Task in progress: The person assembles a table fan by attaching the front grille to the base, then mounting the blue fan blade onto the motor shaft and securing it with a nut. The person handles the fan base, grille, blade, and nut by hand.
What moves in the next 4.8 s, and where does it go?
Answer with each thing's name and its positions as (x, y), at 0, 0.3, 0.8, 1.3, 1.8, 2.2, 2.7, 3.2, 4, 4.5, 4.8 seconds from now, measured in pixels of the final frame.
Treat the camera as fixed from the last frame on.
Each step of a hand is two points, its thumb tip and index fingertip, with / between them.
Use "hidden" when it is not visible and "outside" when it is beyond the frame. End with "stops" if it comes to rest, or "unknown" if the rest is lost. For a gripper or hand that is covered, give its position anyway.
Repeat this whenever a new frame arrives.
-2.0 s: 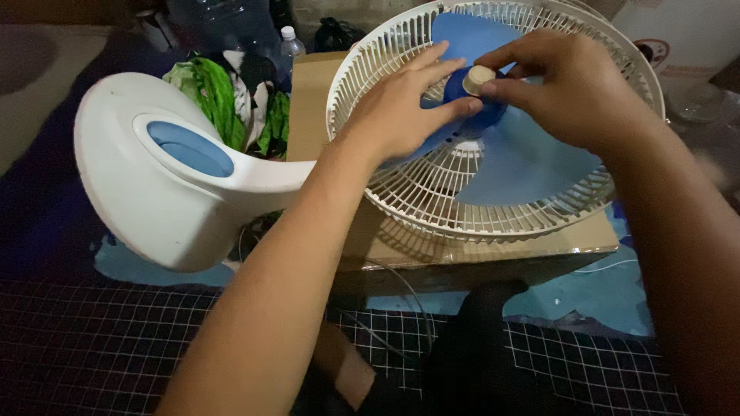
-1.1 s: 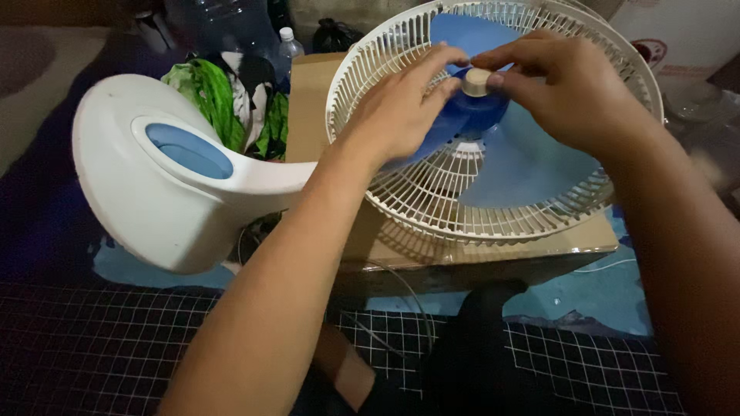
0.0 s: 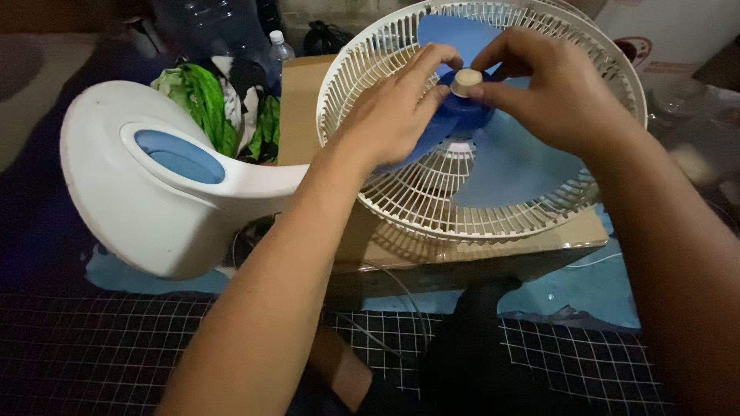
left hand: (446, 88)/(455, 62) (446, 89)/(453, 65) (445, 89)/(453, 62) (445, 89)/(458, 51) (444, 88)/(450, 45) (442, 88)/(446, 45) (440, 88)/(445, 46) (437, 88)/(439, 47) (439, 89)/(437, 48) (450, 103)/(445, 51) (477, 135)/(444, 67)
right hand: (475, 96)/(481, 66) (478, 94)/(484, 58) (477, 93)/(490, 58) (487, 77)/(488, 37) (491, 75)/(489, 37) (489, 77)/(491, 39) (501, 84)/(491, 40) (486, 89)/(488, 43) (480, 90)/(491, 46) (458, 99)/(490, 68) (458, 101)/(489, 76)

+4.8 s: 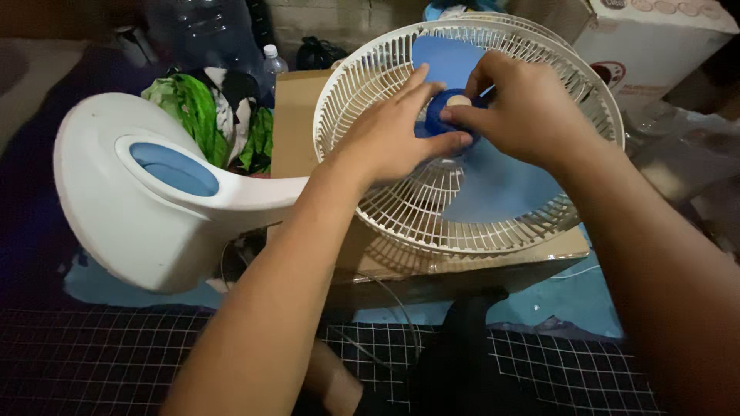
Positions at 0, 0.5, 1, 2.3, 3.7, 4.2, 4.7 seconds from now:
left hand: (467, 149)/(435, 84) (464, 141)/(439, 82) (466, 145)/(442, 83) (465, 146)/(446, 83) (463, 145)/(442, 80) (469, 150)/(446, 73) (402, 131)/(374, 94)
right hand: (448, 116)/(477, 93) (452, 113)/(473, 91) (453, 113)/(478, 93) (454, 115)/(485, 92) (458, 109)/(478, 93) (457, 121)/(480, 80) (558, 121)/(576, 28)

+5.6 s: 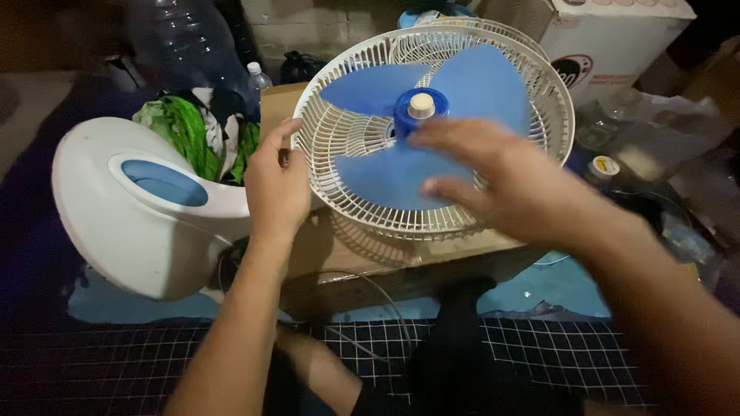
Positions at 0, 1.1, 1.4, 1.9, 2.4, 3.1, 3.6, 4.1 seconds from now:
left hand: (295, 153)/(296, 122) (296, 159)/(299, 128) (298, 160)/(300, 129) (293, 160)/(299, 130) (294, 158)/(299, 129) (298, 162)/(301, 133) (303, 154)/(312, 126) (335, 132)/(316, 132)
right hand: (431, 189)/(422, 147) (474, 132)/(493, 99) (463, 149)/(489, 107) (505, 81)/(500, 62) (494, 106)/(500, 77) (501, 101)/(507, 95) (446, 114)/(444, 84) (422, 114)/(431, 98)

